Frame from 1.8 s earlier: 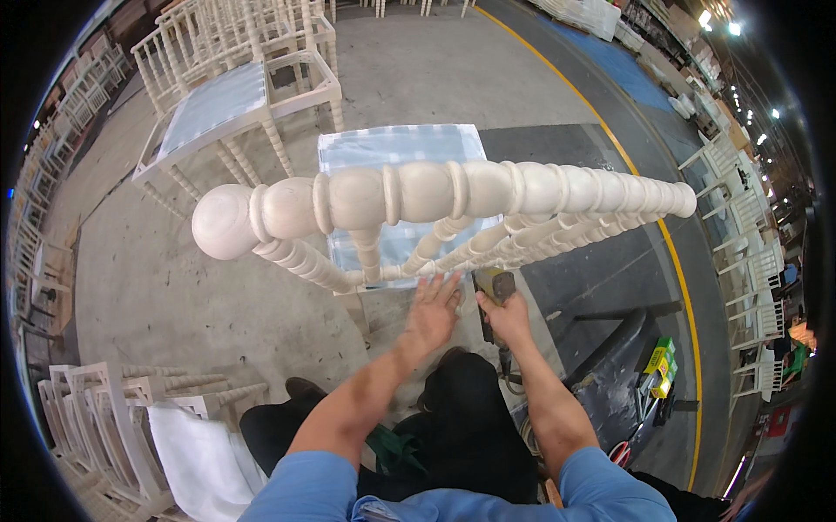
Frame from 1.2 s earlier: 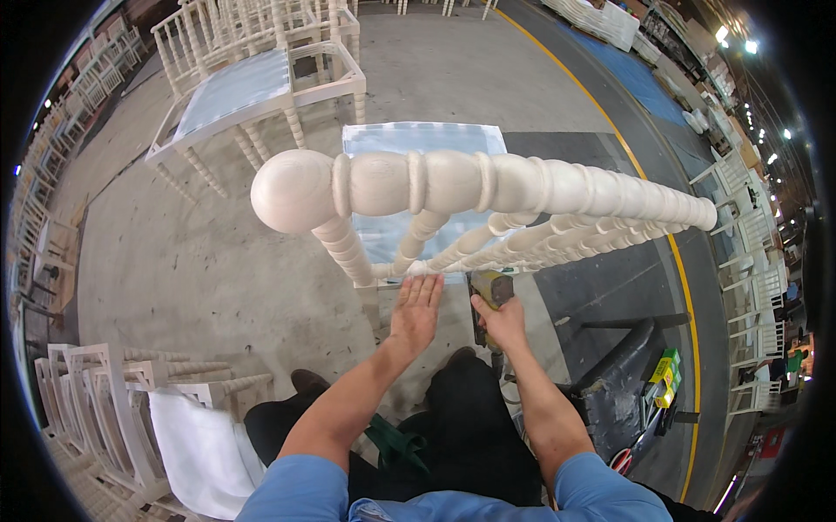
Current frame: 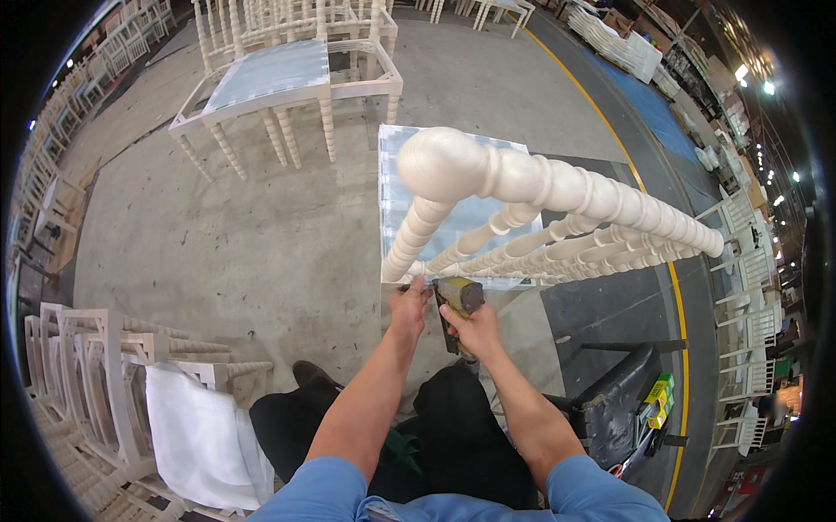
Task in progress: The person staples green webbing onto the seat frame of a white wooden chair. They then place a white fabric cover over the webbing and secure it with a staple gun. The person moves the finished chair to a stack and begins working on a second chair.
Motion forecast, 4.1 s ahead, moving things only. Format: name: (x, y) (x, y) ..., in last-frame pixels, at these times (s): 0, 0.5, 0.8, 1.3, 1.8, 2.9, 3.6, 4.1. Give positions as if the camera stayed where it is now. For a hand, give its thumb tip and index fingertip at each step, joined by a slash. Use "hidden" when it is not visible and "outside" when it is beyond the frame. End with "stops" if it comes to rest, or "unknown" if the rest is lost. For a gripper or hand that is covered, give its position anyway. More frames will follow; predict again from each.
white spindle-back chair with fabric-covered seat: (464, 238) (464, 238) (464, 238) (464, 238) (464, 238) (489, 212) (603, 106) (618, 105)
yellow pneumatic staple gun: (458, 300) (463, 308) (583, 350) (622, 407) (636, 427) (636, 427) hidden hidden
left hand: (423, 271)/(422, 271) (416, 272)/(415, 273) (404, 340)/(401, 340) (394, 390)/(391, 381) (399, 392)/(398, 386) (404, 194)/(428, 235) (505, 50)/(494, 68) (379, 47)/(372, 61)
right hand: (441, 306)/(445, 303) (447, 316)/(453, 309) (578, 336)/(576, 333) (627, 386)/(618, 394) (663, 378)/(677, 368) (642, 276)/(631, 245) (686, 111)/(683, 115) (682, 95)/(682, 106)

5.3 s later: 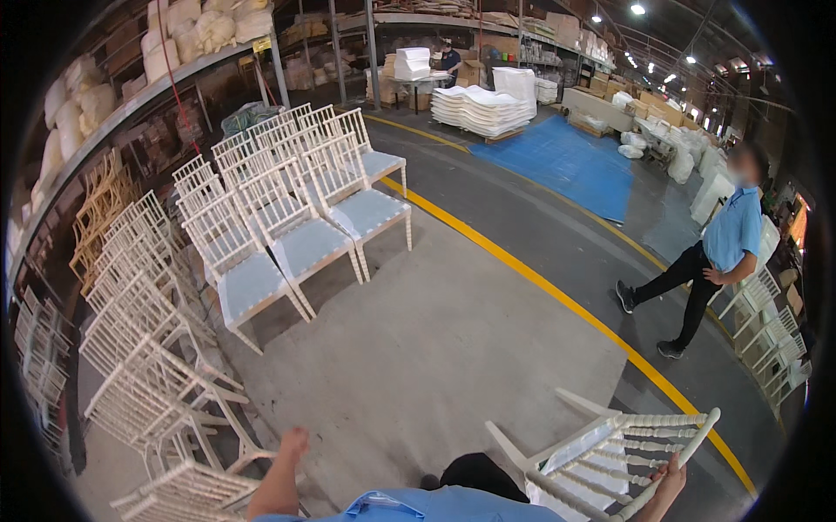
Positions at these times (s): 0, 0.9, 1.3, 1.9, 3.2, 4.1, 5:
white spindle-back chair with fabric-covered seat: (594, 470) (471, 266) (452, 226) (435, 171) hidden hidden hidden
left hand: (314, 425)/(316, 429) (304, 303)/(307, 311) (286, 171)/(282, 170) (320, 161)/(314, 153) (326, 161)/(317, 155) (356, 334)/(355, 349) outside
right hand: (682, 447)/(676, 453) (510, 214)/(510, 217) (486, 180)/(487, 184) (449, 139)/(450, 142) (339, 163)/(341, 159) (282, 288)/(281, 286) outside

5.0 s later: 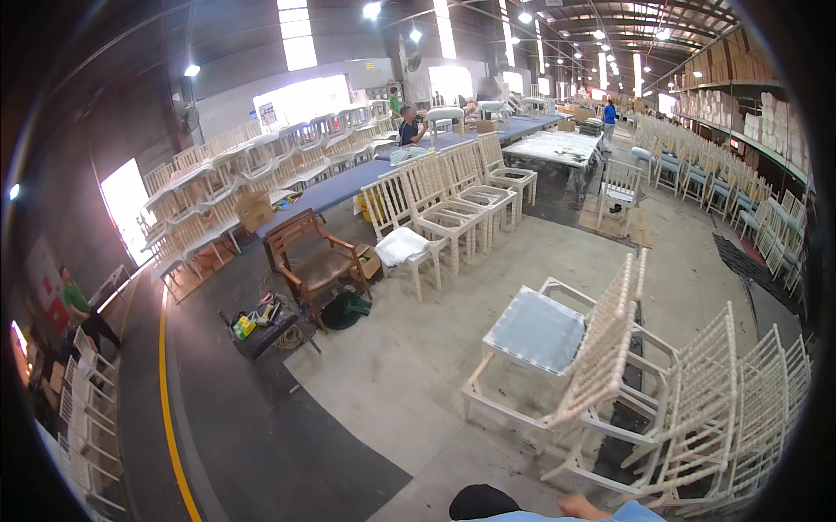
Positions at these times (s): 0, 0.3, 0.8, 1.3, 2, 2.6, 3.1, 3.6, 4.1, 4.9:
white spindle-back chair with open seat frame: (436, 211) (436, 211) (436, 211) (436, 211) (427, 210) (428, 196) (424, 169) (460, 228) (402, 183) (415, 180)
left hand: (356, 517)/(357, 517) (290, 415)/(294, 421) (318, 332)/(320, 338) (327, 224)/(326, 228) (402, 179)/(397, 178) (396, 161)/(393, 162) (364, 132)/(365, 133) unknown
right hand: (549, 503)/(553, 506) (516, 483)/(519, 490) (467, 288)/(471, 290) (446, 324)/(445, 330) (451, 244)/(458, 253) (458, 239)/(460, 241) (442, 231)/(443, 235) (395, 266)/(394, 268) (342, 228)/(343, 234) (360, 208)/(358, 222)

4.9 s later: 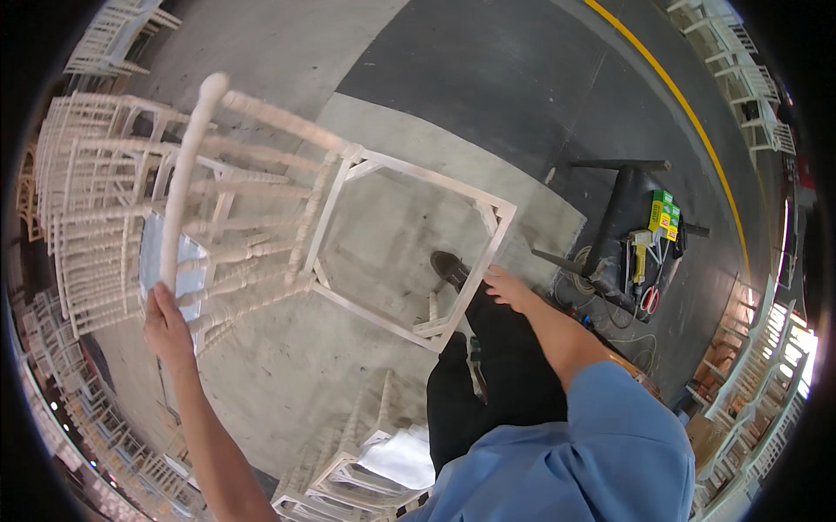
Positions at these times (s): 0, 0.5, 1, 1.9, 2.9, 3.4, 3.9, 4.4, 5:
white spindle-back chair with open seat frame: (346, 228) (349, 252) (351, 236) (363, 218) (398, 270) (392, 276) (436, 318) stops
green webbing strap: (511, 259) (511, 259) (511, 259) (511, 259) (522, 349) (498, 251) (504, 253) (508, 222) (453, 308)
left hand: (157, 284)/(166, 287) (168, 273)/(177, 273) (181, 246)/(186, 247) (492, 465)/(489, 471) (478, 306)/(469, 298) (473, 299)/(460, 288) (524, 359)/(502, 342) (542, 382)/(540, 389) (464, 400)/(469, 386)
right hand: (481, 274)/(484, 266) (536, 359)/(540, 353) (527, 349)/(536, 338) (590, 349)/(597, 347) (522, 345)/(517, 341) (538, 345)/(531, 346) (574, 362)/(572, 368) (584, 308)/(592, 299) (525, 398)/(510, 388)

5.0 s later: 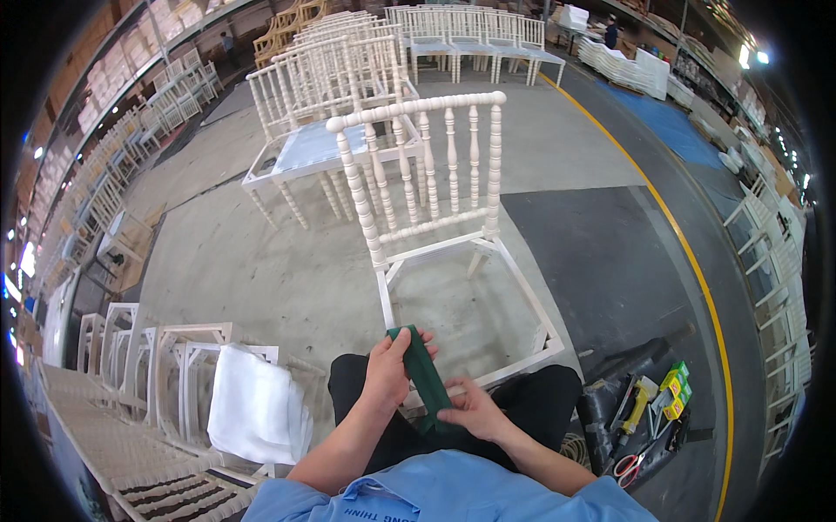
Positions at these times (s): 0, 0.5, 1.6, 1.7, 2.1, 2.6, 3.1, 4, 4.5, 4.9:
yellow pneumatic staple gun: (640, 401) (640, 401) (640, 401) (640, 401) (640, 401) (640, 401) (640, 401) (637, 405) (631, 341) (444, 265)
green webbing strap: (422, 372) (424, 360) (443, 379) (442, 379) (444, 374) (440, 345) (432, 344) (418, 342) (428, 339) (433, 336)
left hand: (405, 329)/(418, 329) (416, 351)/(433, 348) (422, 359)/(425, 359) (424, 359)/(427, 358) (427, 347)/(422, 340) (408, 301)/(395, 290) (407, 288)/(396, 273) (402, 279)/(396, 263) (400, 284)/(397, 270) (405, 286)/(401, 271)
right hand: (440, 417)/(437, 390) (460, 399)/(455, 387) (445, 358)/(443, 347) (445, 356)/(443, 346) (441, 342)/(440, 336) (419, 281)/(420, 280) (400, 273)/(404, 272) (633, 409)/(640, 417) (616, 346)/(630, 323) (430, 265)/(434, 266)

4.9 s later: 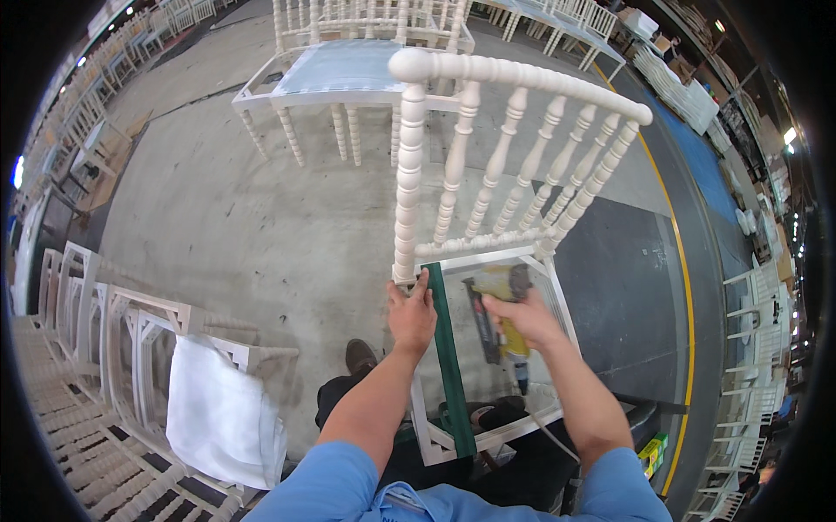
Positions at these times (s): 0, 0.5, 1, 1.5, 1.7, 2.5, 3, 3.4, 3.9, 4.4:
yellow pneumatic staple gun: (502, 303) (460, 286) (459, 285) (450, 287) (451, 289) (471, 288) (675, 438) (616, 466) (604, 459) (604, 459)
green webbing strap: (449, 361) (449, 362) (447, 364) (448, 370) (447, 369) (450, 361) (442, 367) (438, 369) (436, 387) (434, 374)
left hand: (428, 293)/(426, 271) (428, 297)/(426, 273) (427, 295)/(424, 273) (428, 297)/(426, 281) (429, 300)/(427, 285) (431, 298)/(428, 283) (416, 293)/(413, 272) (449, 364)/(448, 364) (445, 437)/(457, 440) (446, 413)/(457, 413)
right hand: (482, 299)/(484, 295) (439, 281)/(447, 287) (438, 281)/(445, 287) (431, 283)/(438, 287) (432, 285)/(438, 288) (452, 283)/(457, 286) (675, 430)/(677, 424) (627, 452)/(622, 450) (621, 453)/(631, 449) (565, 443)/(567, 433)

